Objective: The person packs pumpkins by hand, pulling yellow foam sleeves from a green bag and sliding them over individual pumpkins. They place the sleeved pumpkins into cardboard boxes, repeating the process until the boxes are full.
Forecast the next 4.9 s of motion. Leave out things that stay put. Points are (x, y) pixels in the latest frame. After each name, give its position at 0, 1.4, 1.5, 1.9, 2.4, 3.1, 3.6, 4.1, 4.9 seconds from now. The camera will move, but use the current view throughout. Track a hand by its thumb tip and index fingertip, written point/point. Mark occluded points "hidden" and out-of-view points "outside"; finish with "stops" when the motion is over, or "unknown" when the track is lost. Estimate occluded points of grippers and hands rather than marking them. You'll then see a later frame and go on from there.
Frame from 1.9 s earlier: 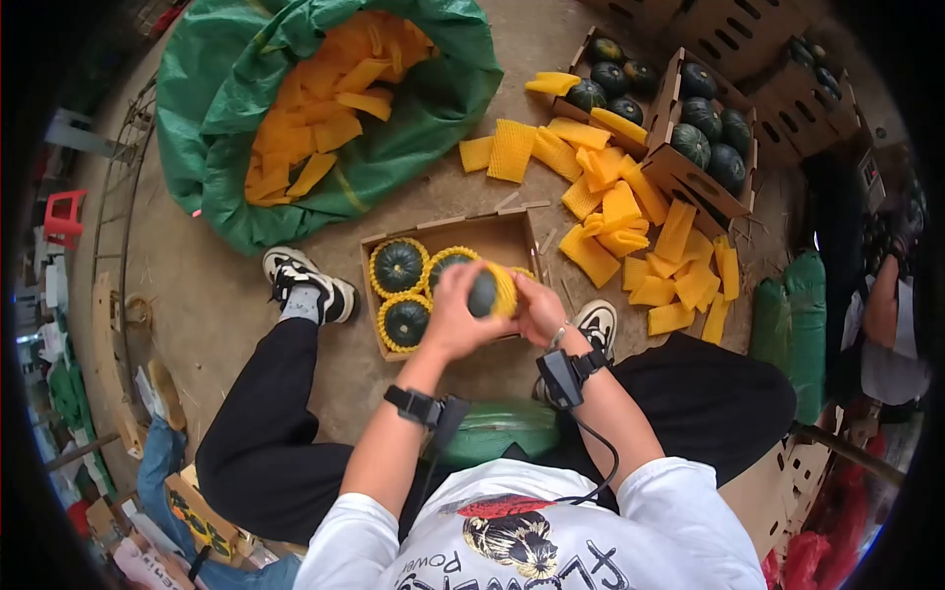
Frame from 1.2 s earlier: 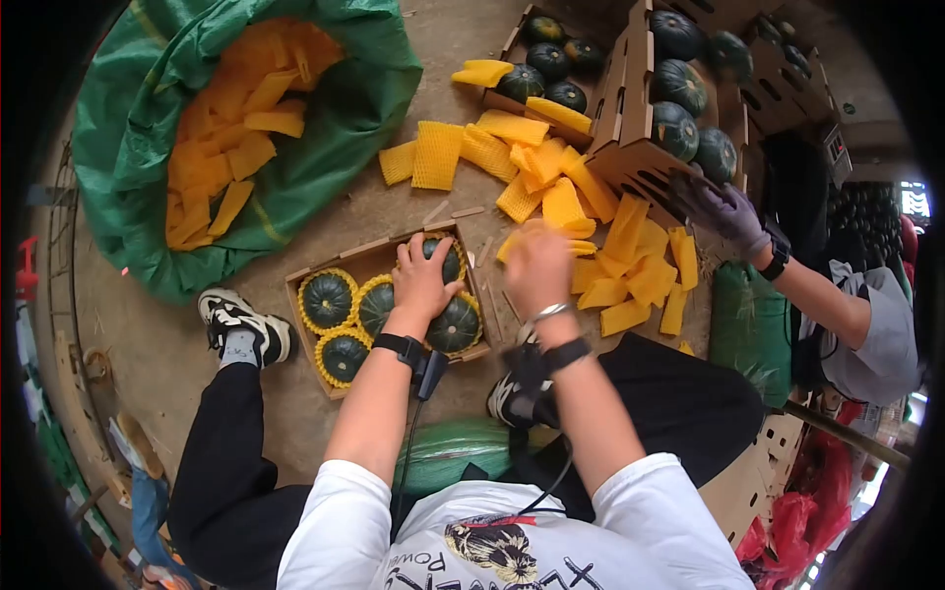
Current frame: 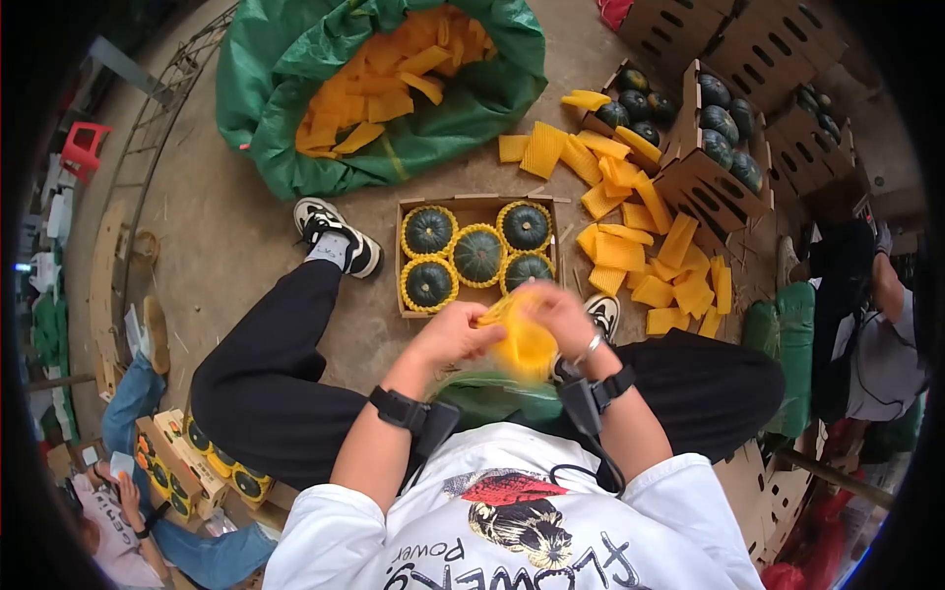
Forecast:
yellow foam sleeve: (518, 333) (479, 299) (472, 299) stops
yellow foam sleeve: (619, 252) (619, 252) (614, 239) (410, 311) (423, 256) (418, 226) (483, 236) (483, 241) (215, 489)
left hand: (505, 338)/(499, 332) (484, 296)/(479, 287) (476, 282)/(471, 264) (492, 315)/(494, 307) (457, 277)/(463, 264) (429, 217)/(424, 204) (466, 215)/(471, 203) (463, 219)/(466, 214) (450, 306)/(448, 325)
right hand: (527, 312)/(520, 297) (621, 240)/(613, 229) (623, 228)/(615, 212) (495, 335)/(493, 328) (519, 285)/(524, 276) (481, 254)/(486, 234) (488, 281)/(493, 266) (480, 271)/(495, 265) (554, 259)/(554, 259)

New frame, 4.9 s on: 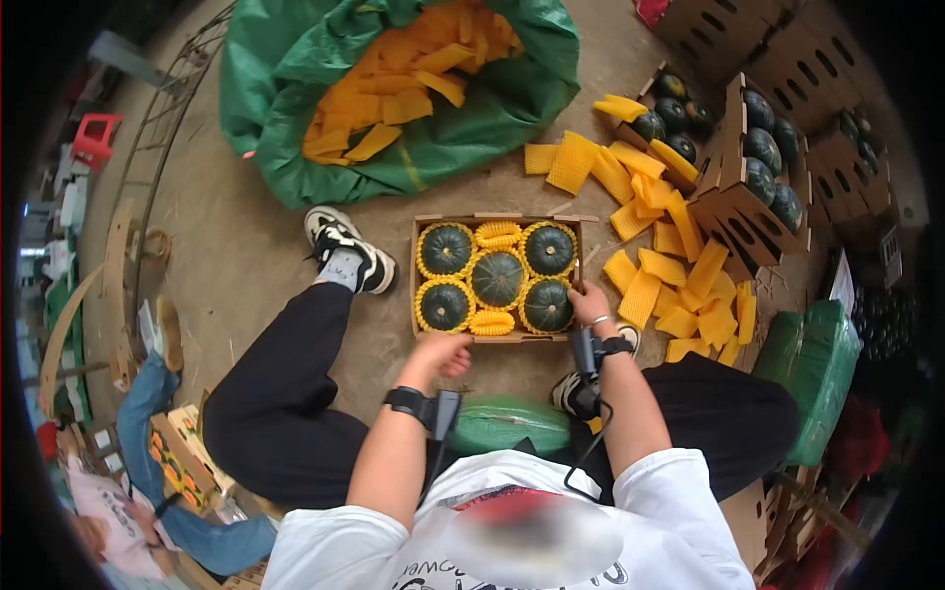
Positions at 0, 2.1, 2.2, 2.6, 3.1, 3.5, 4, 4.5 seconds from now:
cardboard box of sleeved pumpkins: (496, 279) (234, 470) (234, 470) (234, 470) (234, 470) (234, 470) hidden hidden
open cardboard box of pumpkins: (758, 159) hidden hidden hidden (525, 295) (485, 276) (496, 282) (499, 264)
yellow foam sleeve: (571, 162) (571, 162) (571, 162) (571, 162) (571, 162) (571, 162) (576, 183) (538, 337)
dark green pumpkin: hidden hidden hidden hidden (512, 297) (481, 267) (500, 252) (500, 252)
dark green pumpkin: hidden hidden hidden hidden (527, 245) (525, 235) (548, 237) (548, 237)
dark green pumpkin: hidden hidden hidden hidden (573, 285) (540, 283) (555, 285) (555, 285)

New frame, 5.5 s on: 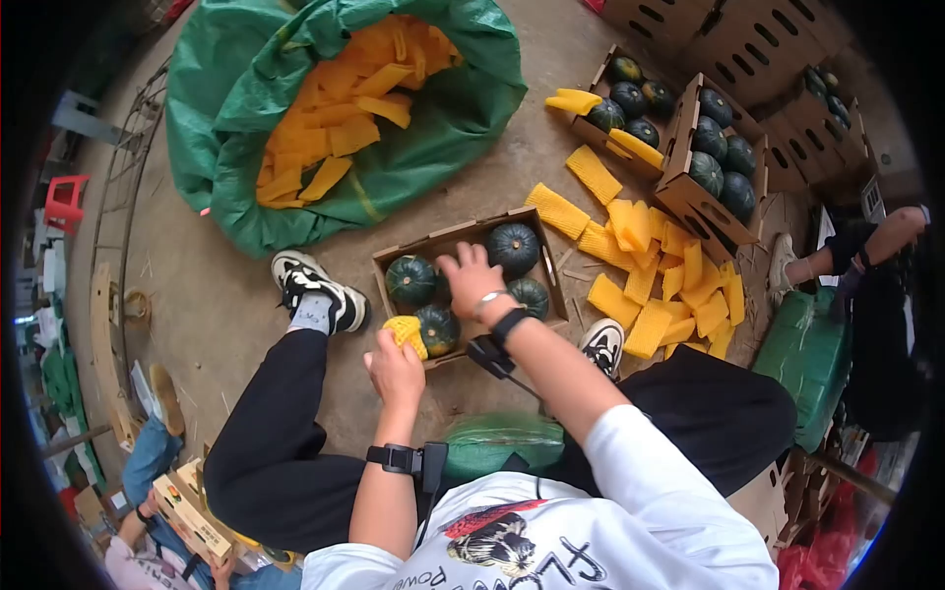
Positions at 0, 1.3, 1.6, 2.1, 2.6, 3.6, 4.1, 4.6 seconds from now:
yellow foam sleeve: (405, 336) (469, 367) (498, 356) (469, 283) stops
dark green pumpkin: (461, 277) (470, 356) (500, 353) (469, 283) stops
yellow foam sleeve: (557, 209) (557, 209) (557, 209) (546, 203) (520, 340) (431, 306) (453, 304) (480, 395)
dark green pumpkin: (512, 248) (512, 248) (512, 248) (512, 248) (512, 248) (513, 242) (493, 343) (501, 450)
left hand: (406, 346)/(398, 336) (477, 380)/(444, 326) (494, 367)/(464, 320) (492, 311)/(487, 261) (508, 309)/(493, 267) (436, 300)/(432, 285) (495, 376)/(476, 311) (507, 484)/(504, 408)
right hand: (458, 294)/(449, 263) (518, 337)/(512, 320) (538, 308)/(505, 308) (566, 202)/(566, 191) (530, 303)/(519, 285) (509, 253)/(501, 229) (502, 402)/(490, 320) (518, 431)/(515, 416)

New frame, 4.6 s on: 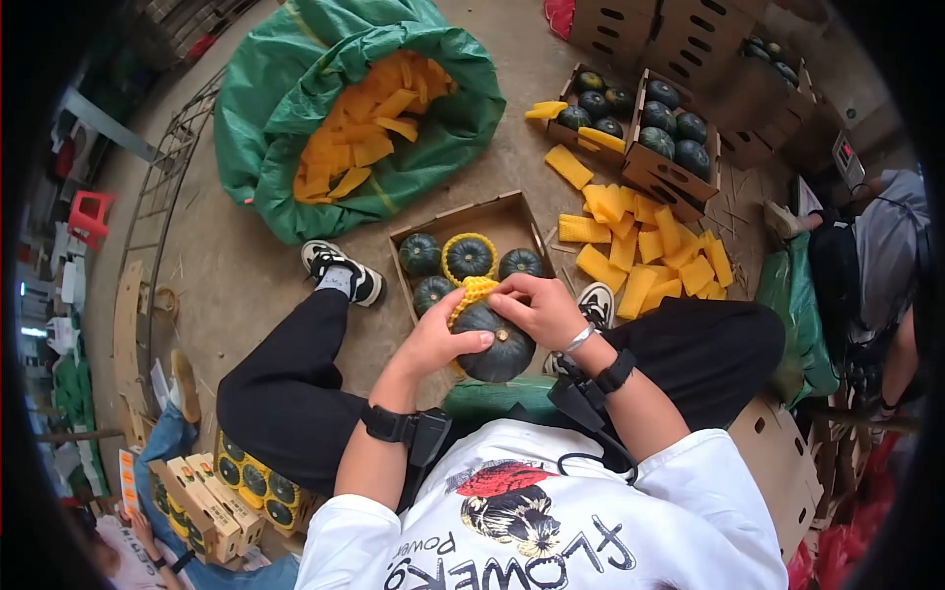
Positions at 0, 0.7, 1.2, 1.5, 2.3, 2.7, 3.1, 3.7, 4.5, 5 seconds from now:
yellow foam sleeve: (472, 295) (473, 266) (532, 297) (519, 274) (532, 265) (525, 312) (516, 210) (518, 220) (506, 228) (506, 228)
dark green pumpkin: (493, 341) (505, 299) (538, 345) (546, 307) (530, 307) (521, 312) (508, 207) (516, 222) (505, 227) (505, 227)
yellow foam sleeve: (583, 229) (583, 229) (583, 229) (583, 229) (583, 229) (583, 229) (583, 229) (575, 221) (515, 310) (465, 284)
left hand: (495, 347)/(490, 291) (512, 312)/(483, 265) (546, 350)/(536, 298) (557, 324)/(522, 270) (533, 304)/(521, 265) (536, 322)/(504, 266) (525, 206)/(496, 182) (524, 231)/(512, 195) (498, 308)/(491, 299) (450, 287)/(451, 276)
right hand: (500, 297)/(499, 295) (521, 318)/(526, 261) (546, 317)/(555, 303) (552, 317)/(571, 274) (564, 257)/(560, 268) (546, 278)/(523, 267) (517, 274)/(520, 245) (579, 224)/(569, 208) (532, 307)/(528, 295) (506, 280)/(508, 250)

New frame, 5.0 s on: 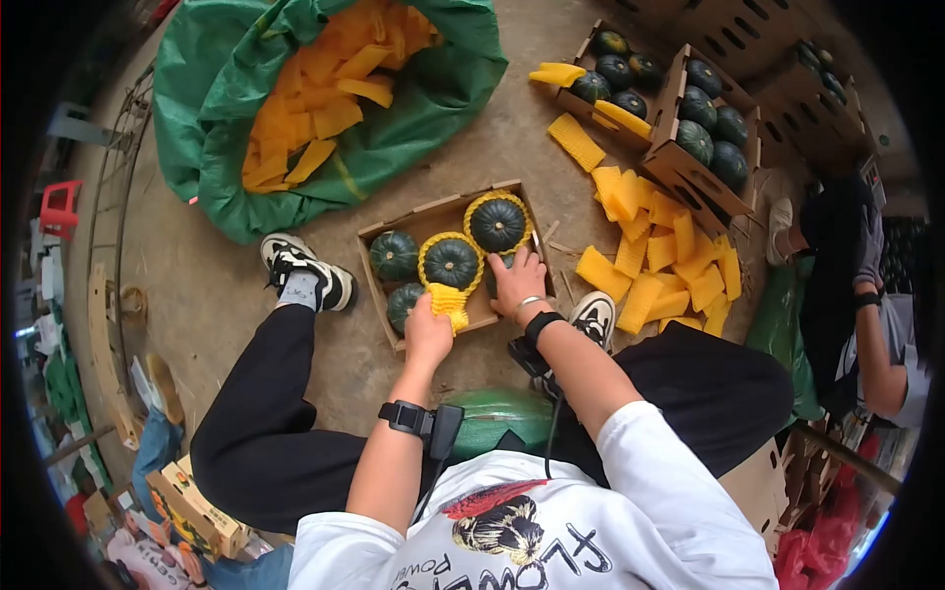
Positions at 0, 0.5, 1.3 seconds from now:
yellow foam sleeve: (447, 305) (463, 340) (475, 376)
dark green pumpkin: (511, 274) (515, 336) (543, 352)
left hand: (429, 311)/(431, 295) (489, 355)/(479, 308) (497, 400)/(503, 339)
right hand: (496, 295)/(500, 258) (550, 299)/(517, 281) (540, 298)/(512, 299)

